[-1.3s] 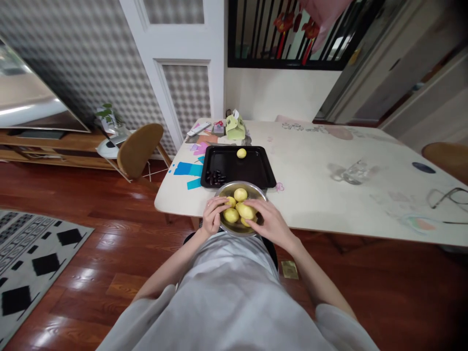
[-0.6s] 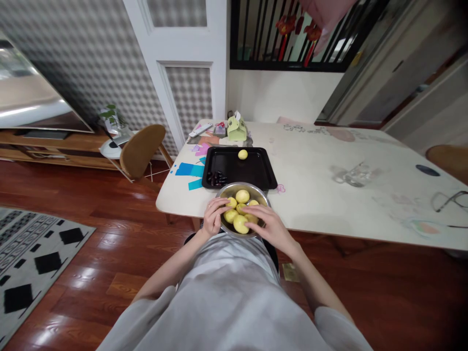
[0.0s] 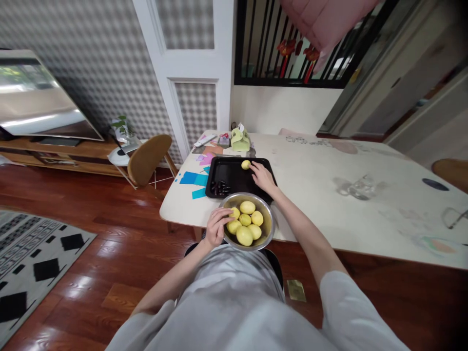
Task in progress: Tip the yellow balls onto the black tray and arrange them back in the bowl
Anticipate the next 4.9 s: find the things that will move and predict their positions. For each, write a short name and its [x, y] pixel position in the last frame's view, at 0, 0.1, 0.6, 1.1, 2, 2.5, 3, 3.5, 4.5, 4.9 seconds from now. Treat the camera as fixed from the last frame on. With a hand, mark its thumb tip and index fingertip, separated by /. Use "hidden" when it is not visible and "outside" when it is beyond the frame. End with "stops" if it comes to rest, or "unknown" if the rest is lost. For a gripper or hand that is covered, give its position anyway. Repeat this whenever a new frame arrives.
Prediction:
small yellow ball: [246, 165] [245, 165] [249, 167] [250, 186] [235, 201] [240, 200] stops
left hand: [222, 226]/[235, 221] [222, 226]/[235, 221] [222, 226]/[235, 221] [222, 227]/[235, 221] [221, 228]/[233, 216] [231, 219]/[235, 200] [233, 215]/[239, 197] [232, 215]/[239, 196] [217, 187]/[222, 181] [220, 187]/[223, 184]
right hand: [254, 175]/[248, 165] [251, 173]/[244, 162] [249, 171]/[245, 166] [248, 192]/[246, 181] [241, 204]/[238, 197] [261, 216]/[256, 208] [265, 216]/[257, 205] [263, 216]/[255, 206] [272, 214]/[263, 203] [272, 216]/[262, 206]

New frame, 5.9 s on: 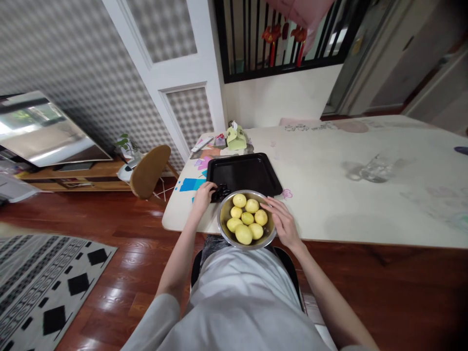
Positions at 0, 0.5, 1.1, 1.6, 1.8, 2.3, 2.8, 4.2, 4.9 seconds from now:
long dark grape: hidden [221, 196] [243, 212] [242, 211] [241, 212] [243, 217] [243, 220] stops
dark oblong grape: hidden hidden hidden hidden hidden hidden hidden [216, 196] [253, 215]
left hand: [214, 190]/[218, 190] [222, 198]/[222, 196] [242, 214]/[243, 213] [241, 213]/[238, 212] [242, 215]/[240, 212] [243, 219]/[241, 214] [229, 207]/[230, 207] [216, 197]/[219, 194] [252, 217]/[255, 216]

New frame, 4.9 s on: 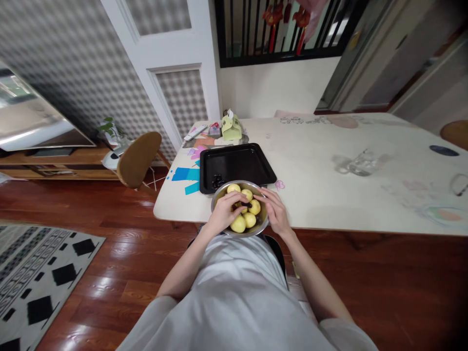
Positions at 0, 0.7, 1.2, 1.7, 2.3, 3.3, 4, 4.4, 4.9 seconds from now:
dark oblong grape: hidden hidden hidden [211, 180] [216, 182] [242, 205] stops
left hand: [246, 206]/[249, 206] [233, 197]/[239, 198] [211, 182]/[215, 181] [211, 182]/[215, 179] [215, 183]/[217, 180] [237, 203]/[244, 207] [211, 187]/[216, 185] stops

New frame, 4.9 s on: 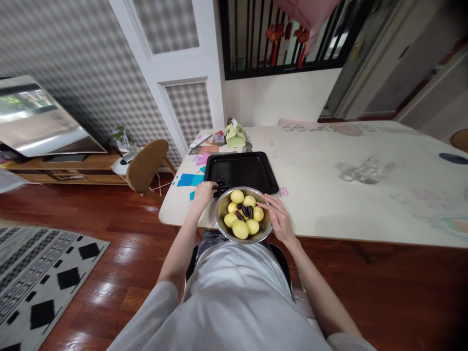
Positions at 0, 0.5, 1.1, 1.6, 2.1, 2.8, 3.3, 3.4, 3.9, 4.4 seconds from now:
dark oblong grape: [216, 187] [220, 194] [237, 208] stops
left hand: [215, 190]/[219, 188] [221, 195]/[225, 193] [234, 209]/[240, 207] [235, 210]/[241, 210] [234, 209]/[238, 207] [233, 210]/[239, 208] [216, 189]/[220, 187] [215, 187]/[217, 186] [224, 188]/[230, 183] [224, 189]/[231, 187]

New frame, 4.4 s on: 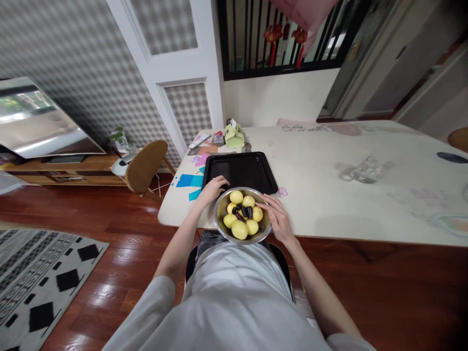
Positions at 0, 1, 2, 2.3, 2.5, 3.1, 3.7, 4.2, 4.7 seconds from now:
dark oblong grape: [225, 186] [233, 207] [238, 214] [237, 216] stops
left hand: [224, 190]/[230, 187] [231, 207]/[235, 208] [233, 218]/[243, 211] [232, 220]/[242, 213] [232, 221]/[241, 213] [225, 207]/[230, 204] [216, 202]/[222, 191] [218, 198]/[220, 188] [217, 196]/[219, 188]
right hand: [269, 210]/[255, 205] [268, 210]/[255, 204] [269, 210]/[255, 205] [268, 210]/[255, 205] [269, 210]/[255, 205] [269, 210]/[256, 205] [270, 210]/[256, 205] [236, 179]/[227, 179] [222, 186]/[217, 186]

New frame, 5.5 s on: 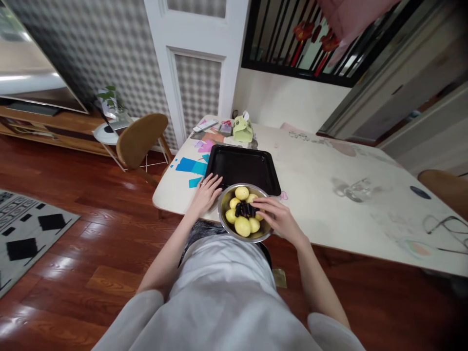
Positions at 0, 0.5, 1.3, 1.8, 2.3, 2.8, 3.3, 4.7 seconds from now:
dark oblong grape: hidden hidden hidden hidden [218, 182] [236, 188] [247, 202] [245, 202]
left hand: [220, 189]/[223, 178] [221, 189]/[223, 178] [221, 188]/[223, 182] [221, 188]/[223, 181] [221, 180]/[223, 180] [236, 188]/[238, 187] [246, 202]/[249, 201] unknown
right hand: [258, 212]/[249, 205] [258, 221]/[254, 213] [263, 219]/[261, 216] [265, 219]/[262, 217] [265, 219]/[262, 216] [264, 220]/[261, 216] [266, 218]/[262, 216] [266, 215]/[261, 214]

